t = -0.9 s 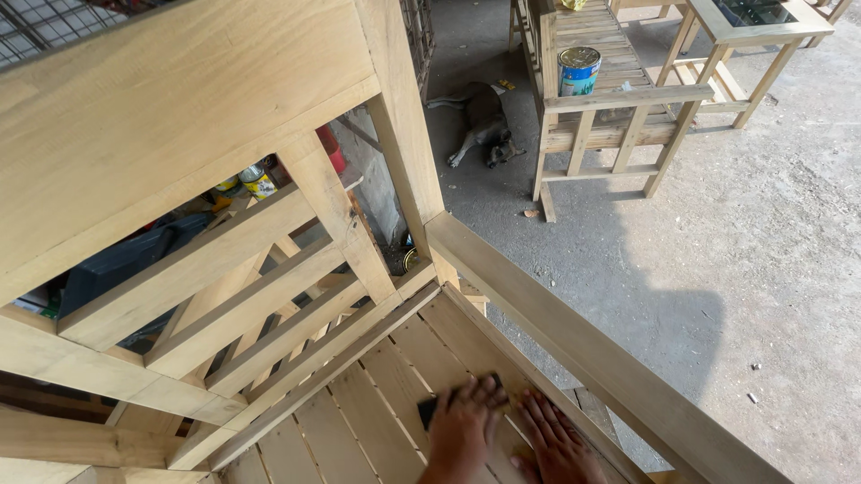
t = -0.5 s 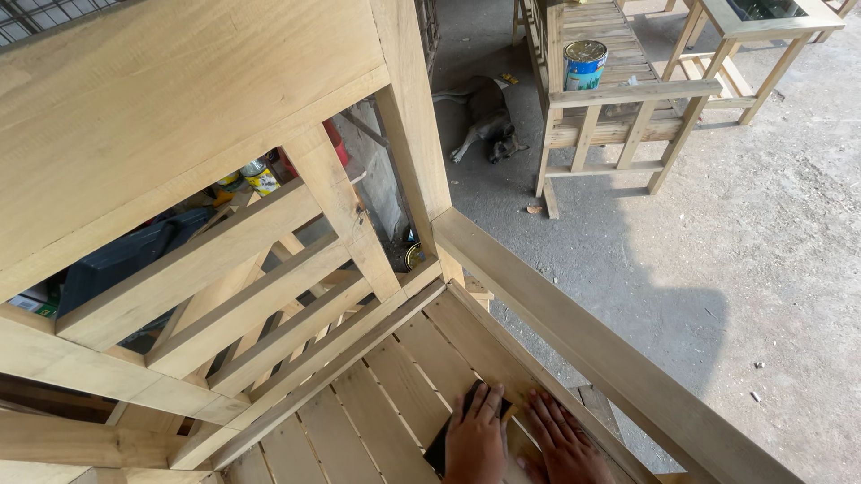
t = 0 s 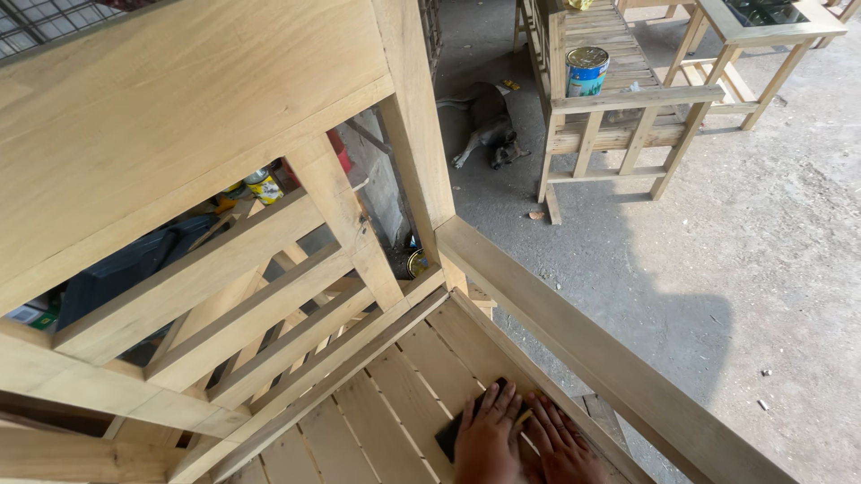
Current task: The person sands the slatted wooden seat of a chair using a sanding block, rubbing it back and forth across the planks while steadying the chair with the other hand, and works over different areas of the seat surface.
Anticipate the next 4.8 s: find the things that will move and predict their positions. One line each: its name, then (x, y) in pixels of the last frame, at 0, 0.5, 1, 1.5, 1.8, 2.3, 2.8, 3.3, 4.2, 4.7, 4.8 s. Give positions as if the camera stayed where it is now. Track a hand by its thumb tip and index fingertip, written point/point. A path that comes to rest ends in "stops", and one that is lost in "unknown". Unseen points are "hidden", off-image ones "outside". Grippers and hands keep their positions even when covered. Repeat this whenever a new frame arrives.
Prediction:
black sanding block: (471, 423) (472, 420) (468, 411) (468, 406) (445, 375) (447, 379) (441, 337) (449, 343) (463, 352) (466, 357) (443, 333)
left hand: (512, 409)/(511, 387) (511, 405)/(511, 382) (511, 395)/(508, 368) (508, 403)/(515, 380) (483, 360)/(474, 331) (481, 351)/(468, 323) (473, 329)/(482, 312) (491, 340)/(490, 324) (501, 353)/(497, 354) (513, 357)/(516, 349) (482, 324)/(478, 324)
right hand: (522, 443)/(526, 400) (510, 452)/(527, 395) (504, 450)/(519, 393) (502, 446)/(517, 396) (515, 452)/(524, 409) (515, 443)/(525, 408) (541, 411)/(548, 386) (548, 416)/(550, 394) (546, 411)/(547, 388) (548, 401)/(551, 377) (559, 392)/(564, 372)

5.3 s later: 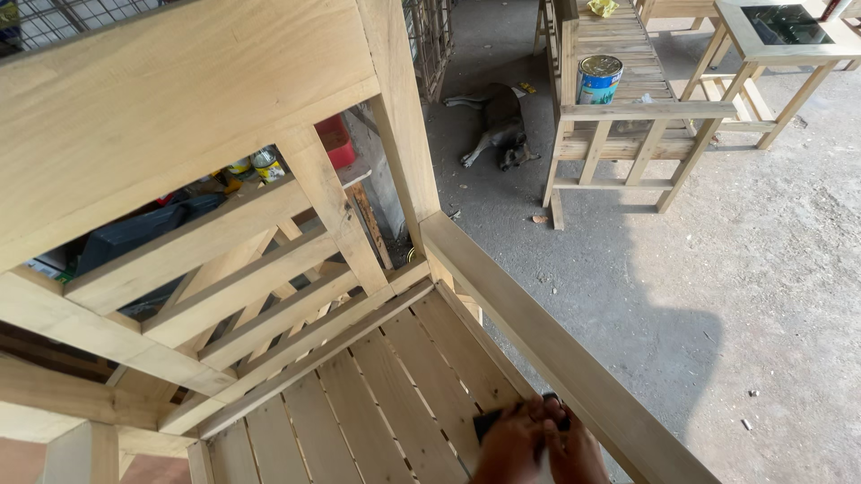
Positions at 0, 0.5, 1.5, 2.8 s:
black sanding block: (500, 423) (513, 467) (433, 413) outside
left hand: (554, 427)/(566, 402) (565, 459)/(564, 421) (487, 408)/(487, 385) outside
right hand: (541, 410)/(560, 389) (532, 467)/(537, 421) (535, 420)/(540, 390) (551, 408)/(537, 400)

